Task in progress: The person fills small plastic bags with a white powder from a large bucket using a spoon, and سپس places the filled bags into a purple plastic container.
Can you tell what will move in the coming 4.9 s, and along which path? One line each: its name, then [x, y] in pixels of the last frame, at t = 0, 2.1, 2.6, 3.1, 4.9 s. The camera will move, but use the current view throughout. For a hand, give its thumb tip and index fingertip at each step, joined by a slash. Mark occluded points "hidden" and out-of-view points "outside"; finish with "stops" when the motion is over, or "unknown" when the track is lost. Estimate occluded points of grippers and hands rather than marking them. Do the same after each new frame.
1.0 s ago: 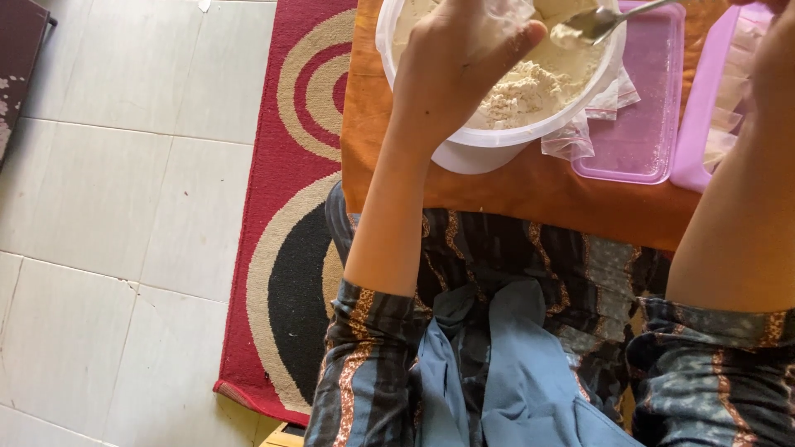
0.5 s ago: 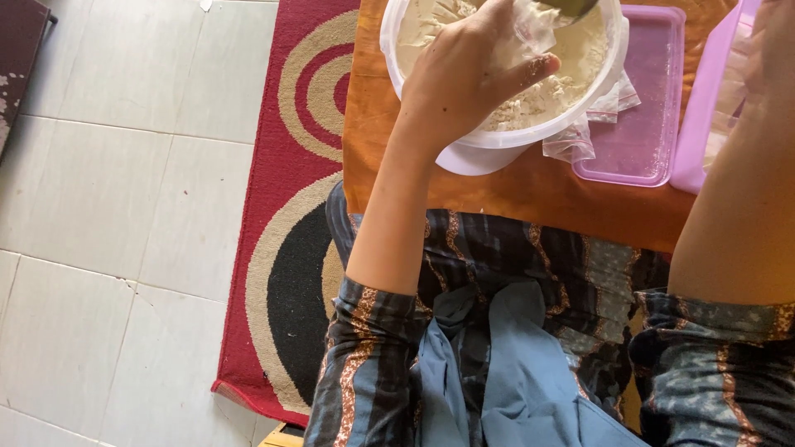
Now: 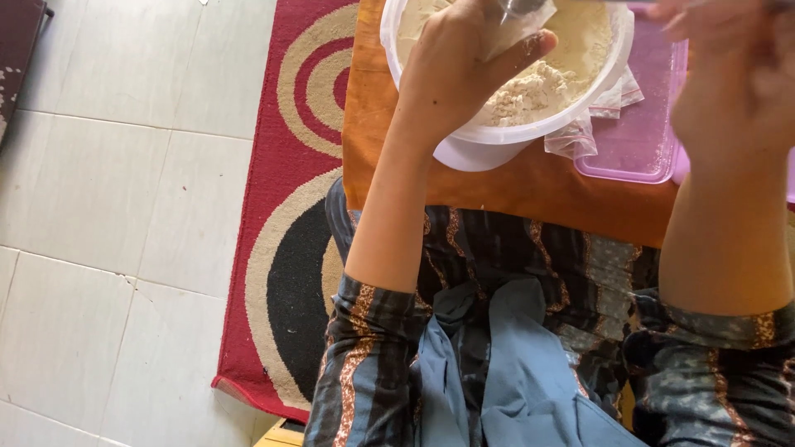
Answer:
small clear plastic zip bag: [515, 25] [529, 32] [517, 29] [484, 18] [525, 28]
metal spoon: [584, 3] hidden [585, 4] [610, 4] [571, 1]
left hand: [549, 44]/[514, 14] [560, 70]/[517, 22] [553, 52]/[524, 10] [519, 19]/outside [559, 57]/[526, 2]

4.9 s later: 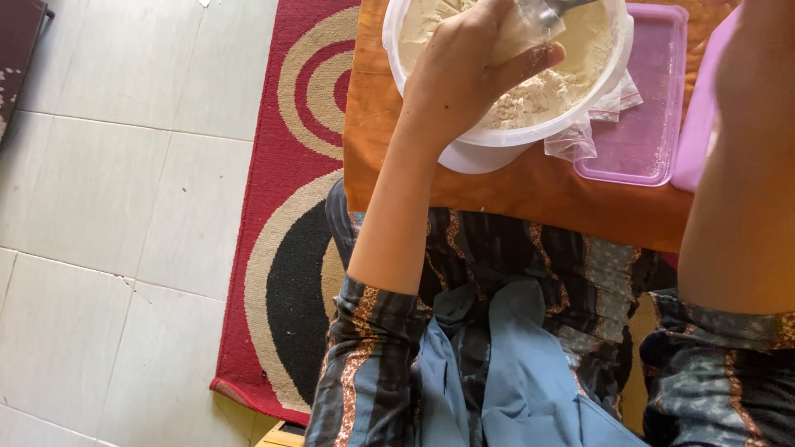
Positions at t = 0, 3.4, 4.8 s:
small clear plastic zip bag: [525, 30] [482, 15] [515, 26]
left hand: [559, 59]/[527, 4] [532, 22]/outside [555, 45]/outside
right hand: outside/[722, 23] [759, 45]/[745, 22] unknown

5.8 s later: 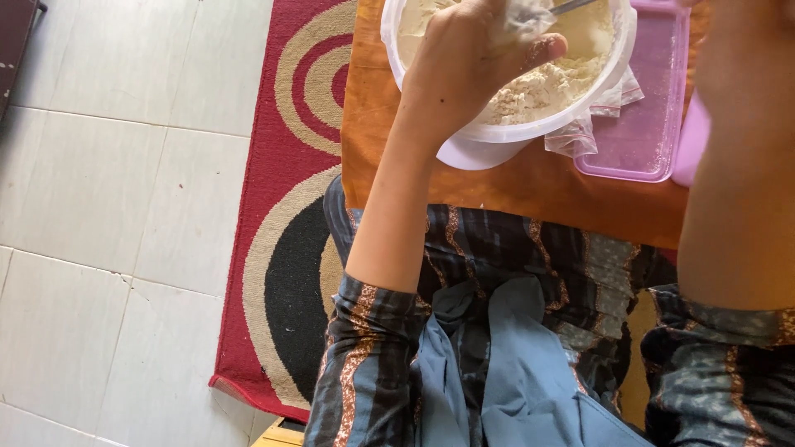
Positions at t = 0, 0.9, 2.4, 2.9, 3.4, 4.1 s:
metal spoon: hidden [608, 6] hidden hidden [595, 7] [589, 8]
left hand: [561, 51]/outside [550, 39]/outside [561, 61]/outside [561, 64]/[531, 3] [558, 45]/[516, 5] [553, 33]/outside

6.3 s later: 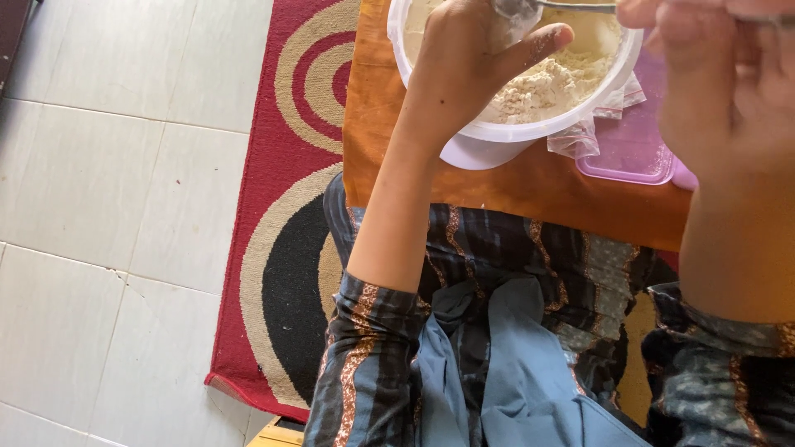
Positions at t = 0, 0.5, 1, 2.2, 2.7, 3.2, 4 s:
left hand: [564, 39]/[526, 7] [552, 16]/[512, 11] [552, 22]/outside [567, 38]/outside [567, 46]/[520, 11] [565, 36]/[518, 25] [564, 23]/outside
right hand: outside [780, 56]/[760, 45] outside unknown

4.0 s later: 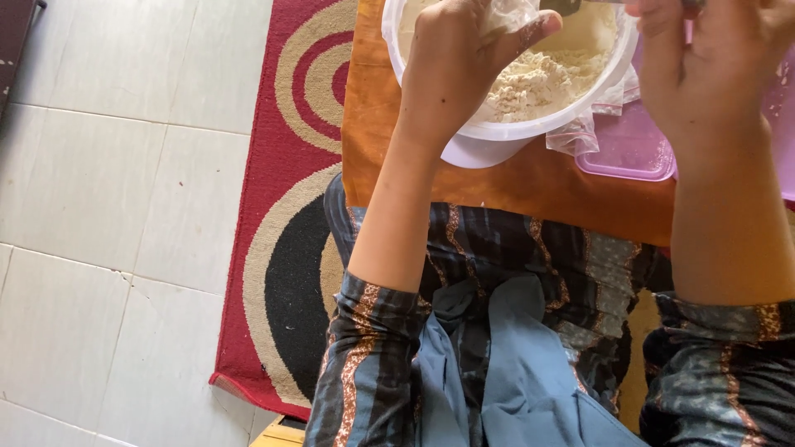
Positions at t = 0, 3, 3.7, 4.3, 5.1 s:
small clear plastic zip bag: [507, 17] [491, 1] outside [514, 13] [515, 2]
metal spoon: [590, 3] outside hidden hidden hidden
left hand: [552, 26]/[512, 3] [525, 10]/outside [534, 34]/outside outside outside

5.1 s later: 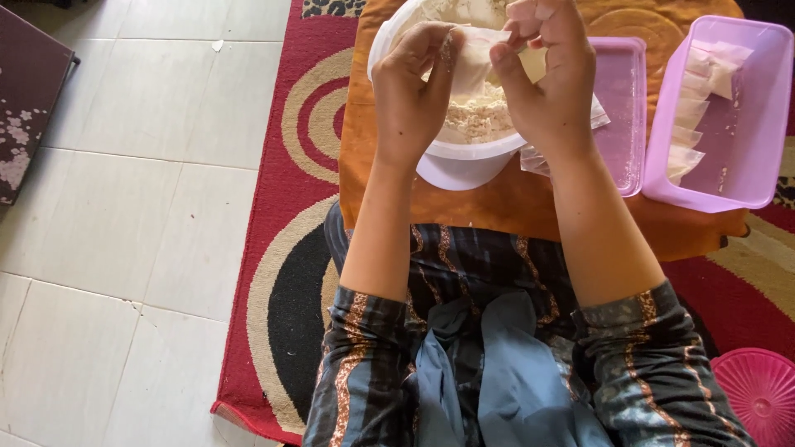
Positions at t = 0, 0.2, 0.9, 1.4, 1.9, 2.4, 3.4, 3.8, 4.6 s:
small clear plastic zip bag: [475, 57] [476, 57] [486, 64] [481, 60] [481, 64] [486, 66] [486, 68] [487, 67] [493, 64]
left hand: [457, 41]/[462, 36] [458, 43]/[463, 35] [471, 50]/[474, 46] [468, 56]/[462, 26] [474, 60]/[464, 24] [477, 62]/[462, 31] [482, 70]/[457, 31] [475, 62]/[439, 37] [473, 59]/[435, 29]
right hand: [491, 48]/[510, 13] [493, 49]/[513, 13] [494, 46]/[513, 24] [498, 48]/[522, 23] [499, 52]/[515, 23] [489, 54]/outside [494, 60]/[521, 44] [504, 50]/[531, 25] [516, 49]/[549, 32]

